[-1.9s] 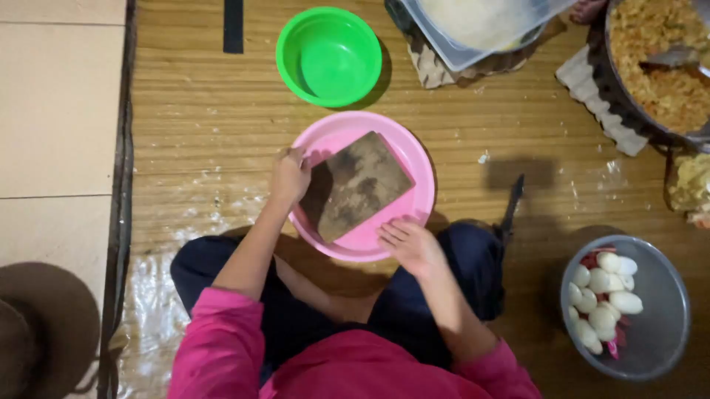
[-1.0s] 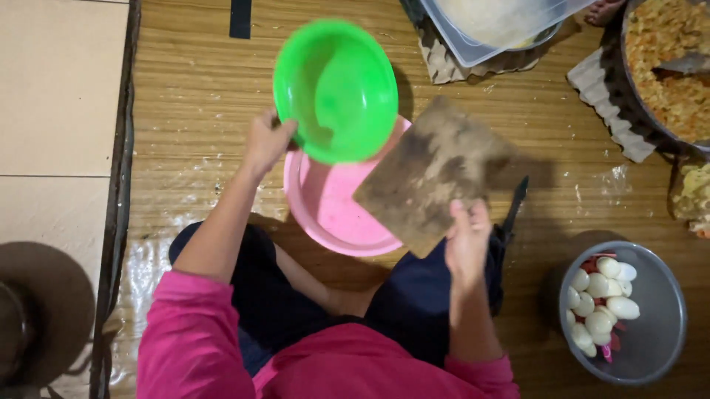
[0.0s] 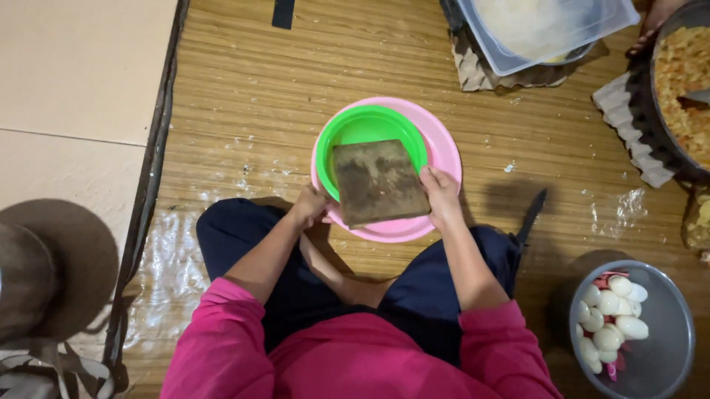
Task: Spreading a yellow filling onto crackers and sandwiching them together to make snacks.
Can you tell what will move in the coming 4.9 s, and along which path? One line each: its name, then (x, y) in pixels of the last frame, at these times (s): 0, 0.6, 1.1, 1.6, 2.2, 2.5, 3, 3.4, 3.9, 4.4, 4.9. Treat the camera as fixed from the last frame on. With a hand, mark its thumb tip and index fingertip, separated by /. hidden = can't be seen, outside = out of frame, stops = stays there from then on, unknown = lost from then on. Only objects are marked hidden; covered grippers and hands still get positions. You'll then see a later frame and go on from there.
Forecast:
green plastic bowl: (369, 153) (194, 93) outside (24, 194) stops
pink plastic basin: (386, 170) (240, 86) (32, 131) (55, 156) stops
wooden cutting board: (379, 183) (241, 99) (36, 125) (40, 146) stops
brown cardboard egg tray: (499, 73) (499, 73) (499, 73) (499, 73) (499, 73) (499, 73) (499, 73) (499, 73) (489, 38) (498, 34) (500, 39)
left hand: (330, 195)/(326, 192) (229, 155)/(231, 159) (73, 189)/(63, 189) (82, 181)/(88, 194) (332, 190)/(331, 184) (328, 188)/(311, 162) (335, 183)/(326, 166) (416, 151)/(419, 139) (509, 42)/(499, 42) (473, 35)/(463, 42) (501, 28)/(491, 33)
right hand: (424, 168)/(428, 168) (445, 184)/(449, 176) (425, 213)/(421, 212) (368, 223)/(376, 204) (397, 222)/(395, 217) (488, 187)/(489, 183) (478, 190)/(477, 185) (471, 178)/(468, 175) (485, 159)/(480, 160) (493, 151)/(487, 153) (484, 154)/(479, 154)

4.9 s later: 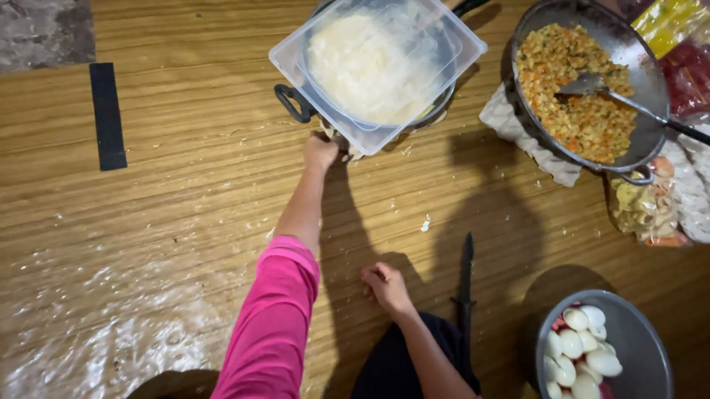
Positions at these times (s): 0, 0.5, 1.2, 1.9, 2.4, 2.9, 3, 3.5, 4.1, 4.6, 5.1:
black knife: (465, 294) (465, 294) (465, 294) (469, 304) (536, 396) outside outside outside outside stops
pan of yellow filling: (377, 61) (385, 70) (338, 118) (267, 245) (238, 287) stops
clear plastic lid: (377, 58) (385, 63) (335, 116) (258, 231) (235, 299) stops
brown cardboard egg tray: (346, 146) (361, 151) (366, 188) (299, 313) (287, 330) stops
long wooden spoon: (454, 7) (445, 13) (423, 64) (367, 205) (353, 208) stops
small cardboard scrap: hidden hidden hidden hidden hidden hidden hidden outside outside (277, 379) hidden
left hand: (338, 142)/(333, 145) (335, 128)/(339, 133) (311, 186)/(302, 187) (225, 350)/(212, 355) outside outside outside outside outside outside outside
right hand: (367, 274)/(364, 274) (373, 273)/(370, 274) (380, 264)/(379, 264) (457, 332)/(478, 329) outside outside outside outside (308, 396)/(308, 383) outside outside

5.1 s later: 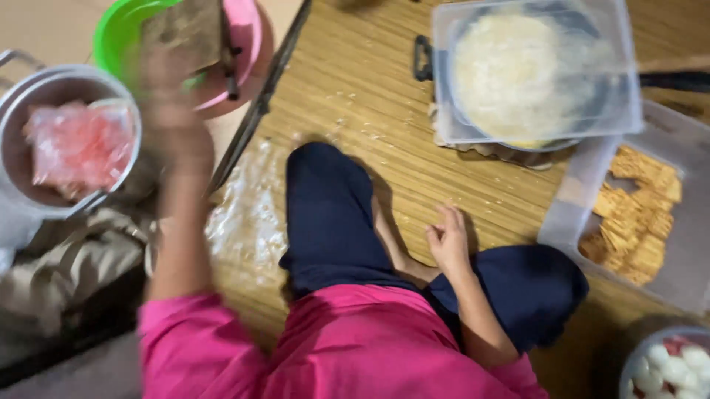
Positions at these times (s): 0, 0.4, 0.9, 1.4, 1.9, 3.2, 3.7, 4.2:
pan of yellow filling: (527, 75) (527, 75) (527, 75) (527, 75) (527, 75) (527, 75) (507, 67) (506, 55)
clear plastic lid: (535, 69) (535, 69) (535, 69) (535, 69) (535, 69) outside outside outside
long wooden spoon: (660, 67) (660, 67) (660, 67) (660, 67) (660, 67) (660, 67) (647, 52) (652, 30)
grey bowl of peeled eggs: (668, 368) (668, 368) (668, 368) (668, 368) outside outside outside hidden
left hand: (188, 111)/(179, 91) (284, 151)/(249, 113) (382, 246)/(398, 212) (421, 262)/(442, 238) (416, 249)/(439, 227) (544, 328)/(553, 319) (474, 130)/(467, 142) (467, 121)/(461, 133)
right hand: (430, 228)/(436, 207) (458, 222)/(457, 208) (588, 254)/(611, 243) (659, 255)/(687, 255) (659, 393)/(659, 396) outside unknown

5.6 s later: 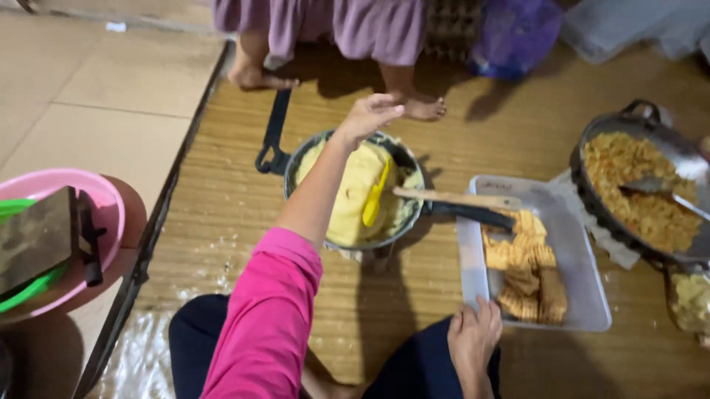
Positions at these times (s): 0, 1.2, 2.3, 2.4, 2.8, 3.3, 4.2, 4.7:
long wooden spoon: (455, 198) (455, 198) (451, 197) (450, 192) (448, 191) (445, 165) stops
yellow spatula: (376, 194) (375, 217) (450, 198) (455, 192) (459, 195) (484, 162) (460, 177) (439, 164)
left hand: (396, 113)/(395, 101) (374, 237)/(369, 241) (270, 156)/(269, 160) (269, 161)/(268, 165) (265, 185)/(264, 192) (267, 188)/(265, 191) (268, 210)/(262, 204) (273, 209)/(273, 204)
right hand: (457, 317)/(462, 306) (418, 266)/(433, 246) (433, 207)/(446, 218) (434, 203)/(441, 211) (436, 207)/(440, 215) (468, 179)/(470, 194) (474, 177)/(475, 186) (448, 164)/(450, 171)

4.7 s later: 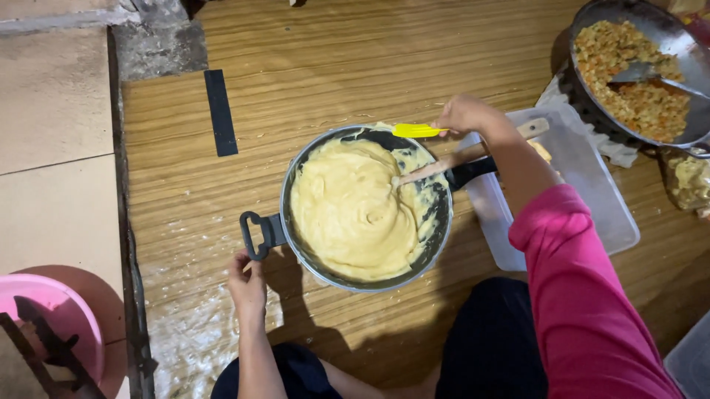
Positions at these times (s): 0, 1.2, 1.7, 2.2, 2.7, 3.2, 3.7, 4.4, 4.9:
long wooden spoon: (466, 155) (466, 155) (466, 155) (466, 155) (476, 155) (489, 133) (437, 127) (408, 114) (453, 101)
yellow spatula: (427, 131) (398, 137) (368, 157) (452, 221) (448, 275) (446, 264) (435, 217) (392, 172) (446, 190)
left hand: (257, 257)/(254, 250) (260, 259)/(256, 253) (261, 260)/(259, 254) (229, 271)/(218, 266) (463, 175)/(457, 141) (470, 147)/(472, 141) (426, 151)/(427, 123) (407, 142)/(404, 115) (451, 120)/(444, 96)
right hand: (438, 128)/(442, 134) (405, 134)/(404, 134) (368, 163)/(368, 161) (464, 229)/(466, 219) (446, 279)/(457, 281) (445, 258)/(451, 245) (439, 213)/(446, 207) (388, 186)/(395, 186) (455, 200)/(454, 195)

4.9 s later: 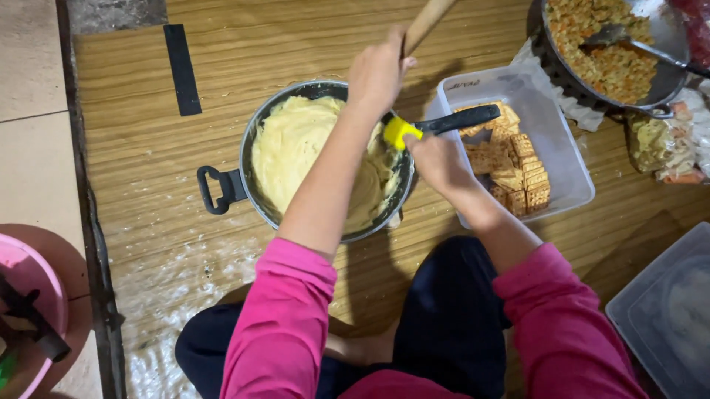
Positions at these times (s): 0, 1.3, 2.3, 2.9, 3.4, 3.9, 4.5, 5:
green plastic bowl: (7, 368) (7, 368) (7, 368) outside outside stops
pink plastic basin: (24, 313) (24, 313) (24, 313) outside outside stops
black knife: (28, 313) (28, 313) (28, 313) (21, 313) outside stops
long wooden spoon: (413, 39) (429, 82) (429, 82) (429, 82) (429, 82) (429, 82) (427, 90) (456, 99)
yellow spatula: (408, 136) (413, 202) (395, 207) (404, 209) (398, 202) (424, 185) (414, 169) (431, 177)
empty clear plastic container: hidden (158, 120) (141, 229) (149, 222) (161, 210) (155, 215) (126, 235) (126, 235)
left hand: (411, 60)/(403, 33) (142, 209)/(118, 191) (244, 298)/(238, 298) outside/(3, 355) (143, 315)/(99, 318) (129, 316)/(67, 356) (222, 185)/(248, 185) (246, 165)/(257, 176)
right hand: (416, 146)/(416, 141) (415, 208)/(416, 202) (396, 217)/(407, 201) (408, 223)/(419, 204) (402, 215)/(411, 202) (417, 196)/(431, 186) (400, 190)/(407, 187) (411, 198)/(417, 195)

